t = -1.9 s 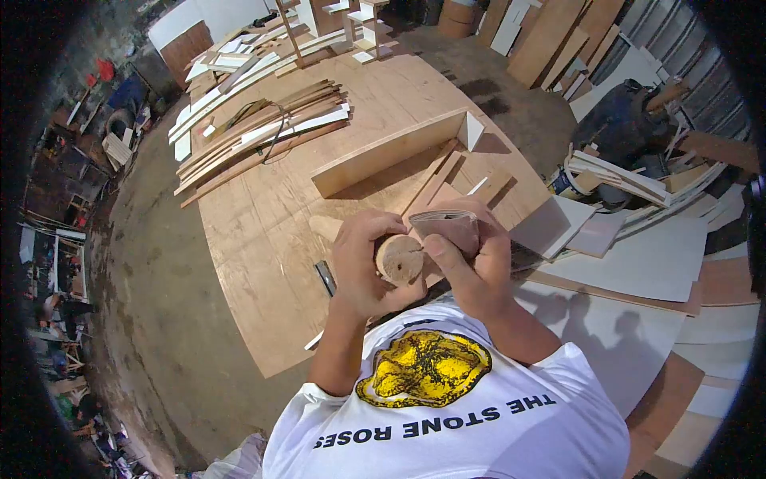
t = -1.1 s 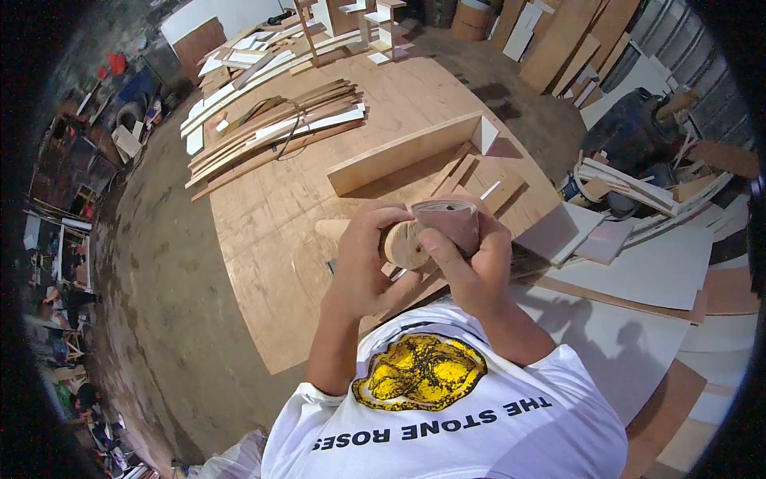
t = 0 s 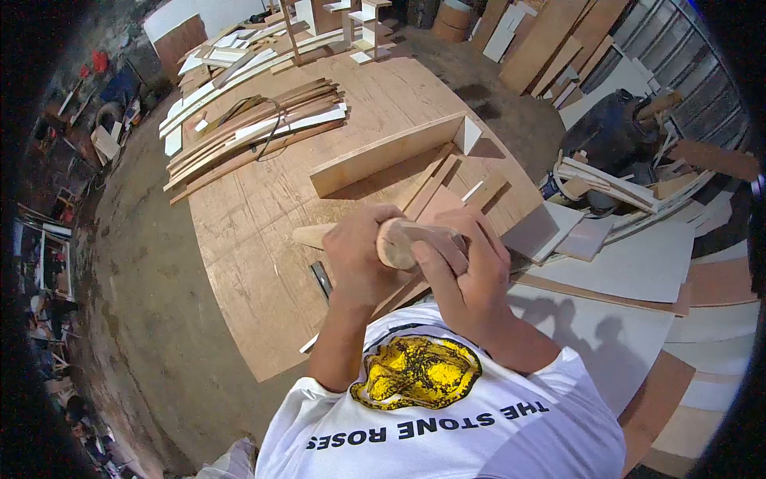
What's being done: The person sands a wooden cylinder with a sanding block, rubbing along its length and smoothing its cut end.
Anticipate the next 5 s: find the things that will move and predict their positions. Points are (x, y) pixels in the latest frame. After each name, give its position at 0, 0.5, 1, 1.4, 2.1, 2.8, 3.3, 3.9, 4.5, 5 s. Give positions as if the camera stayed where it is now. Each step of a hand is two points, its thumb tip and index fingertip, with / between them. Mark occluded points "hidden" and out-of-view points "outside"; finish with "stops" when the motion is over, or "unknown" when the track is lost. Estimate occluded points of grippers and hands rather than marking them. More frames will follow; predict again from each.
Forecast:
tapered wooden cylinder: (391, 243) (405, 242) (421, 252) (423, 258) (385, 255) (405, 259) (411, 262) (428, 265) (427, 247) (428, 233)
folded sandpaper block: (437, 242) (449, 240) (455, 220) (459, 225) (422, 236) (449, 262) (456, 262) (461, 229) (471, 239) (481, 229)
left hand: (427, 250)/(399, 216) (436, 241)/(411, 213) (447, 253)/(424, 224) (449, 261)/(428, 231) (419, 253)/(393, 228) (437, 265)/(414, 237) (437, 262)/(417, 239) (449, 262)/(433, 239) (449, 249)/(432, 221) (449, 240)/(431, 212)
right hand: (416, 247)/(431, 230) (428, 244)/(443, 223) (433, 222)/(445, 207) (437, 230)/(453, 218) (399, 237)/(414, 224) (426, 263)/(438, 246) (434, 260)/(448, 248) (441, 229)/(455, 215) (448, 237)/(457, 225) (462, 229)/(470, 216)

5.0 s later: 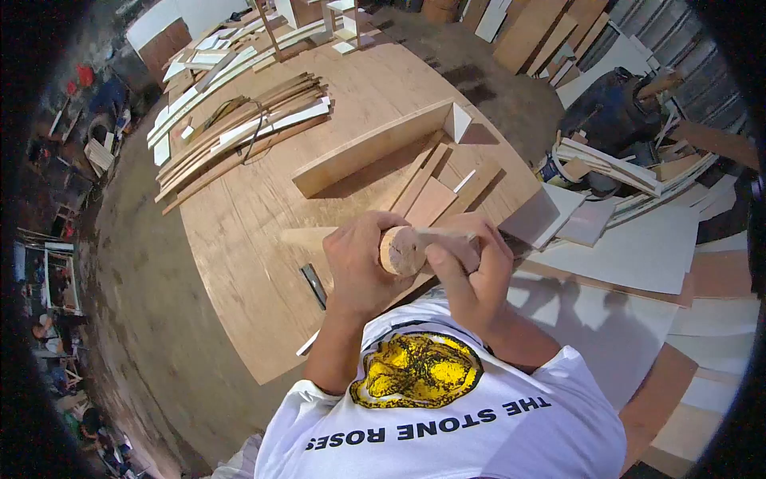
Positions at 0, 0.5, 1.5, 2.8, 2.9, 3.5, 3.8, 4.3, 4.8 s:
tapered wooden cylinder: (399, 250) (389, 260) (383, 272) (373, 295) (383, 304) (386, 308) (374, 312) (380, 306) (390, 308)
folded sandpaper block: (454, 248) (433, 230) (432, 263) (425, 293) (417, 288) (441, 287) (427, 291) (428, 275) (438, 277)
left hand: (423, 255)/(399, 228) (420, 257)/(389, 233) (413, 277)/(386, 250) (403, 299)/(382, 274) (406, 301)/(387, 277) (407, 302)/(394, 286) (396, 301)/(379, 284) (402, 298)/(384, 281) (409, 300)/(392, 284)
right hand: (432, 249)/(441, 234) (411, 234)/(415, 221) (404, 264)/(411, 245) (400, 293)/(406, 281) (392, 285)/(398, 274) (414, 297)/(419, 279) (402, 304)/(403, 287) (403, 293)/(402, 275) (415, 290)/(412, 273)

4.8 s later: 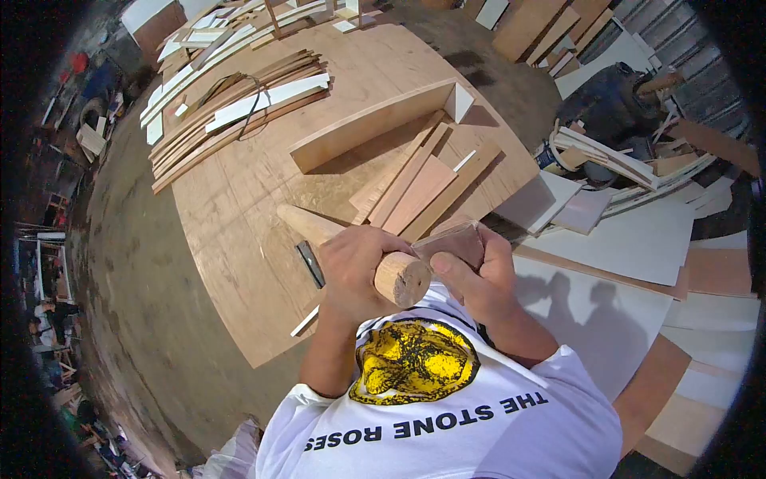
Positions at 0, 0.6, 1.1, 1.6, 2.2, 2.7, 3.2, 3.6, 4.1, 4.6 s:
tapered wooden cylinder: (400, 279) (400, 287) (395, 298) (390, 286) (395, 261) (403, 251) (414, 258) (413, 257) (415, 250) (416, 232)
left hand: (420, 272)/(404, 252) (419, 273)/(405, 260) (421, 277)/(400, 266) (412, 272)/(394, 256) (423, 259)/(401, 235) (430, 254)/(413, 233) (433, 257)/(418, 233) (433, 255)/(421, 230) (436, 252)/(421, 229) (439, 237)/(425, 214)
right hand: (429, 258)/(425, 241) (433, 248)/(429, 231) (418, 262)/(410, 245) (416, 263)/(417, 247) (428, 256)/(433, 241) (430, 239)/(440, 226) (429, 237)/(439, 222) (430, 241)/(438, 226) (435, 233)/(440, 220) (447, 234)/(453, 223)

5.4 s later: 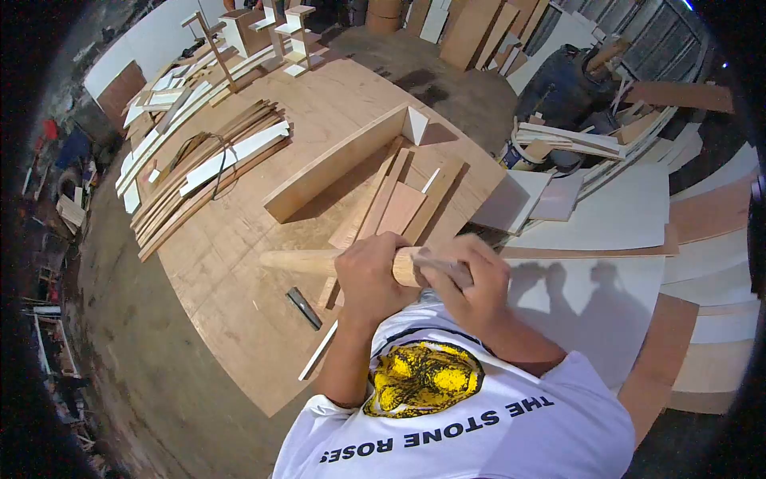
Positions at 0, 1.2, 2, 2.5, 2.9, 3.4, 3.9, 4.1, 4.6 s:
tapered wooden cylinder: (406, 267) (404, 247) (404, 241) (395, 245) (395, 246) (397, 244) (406, 254) (402, 245) (408, 252)
folded sandpaper block: (446, 271) (448, 271) (434, 265) (439, 265) (440, 262) (439, 256) (437, 240) (444, 251) (453, 257)
left hand: (426, 268)/(406, 250) (423, 248)/(399, 233) (423, 241)/(398, 230) (421, 245)/(391, 229) (418, 242)/(389, 230) (423, 242)/(397, 230) (424, 239)/(401, 229) (425, 237)/(403, 226) (422, 242)/(406, 233)
right hand: (428, 267)/(432, 255) (424, 269)/(428, 260) (409, 266)/(419, 251) (419, 263)/(424, 251) (413, 263)/(420, 248) (417, 254)/(424, 244) (414, 236)/(424, 225) (422, 248)/(433, 238) (433, 250)/(441, 240)

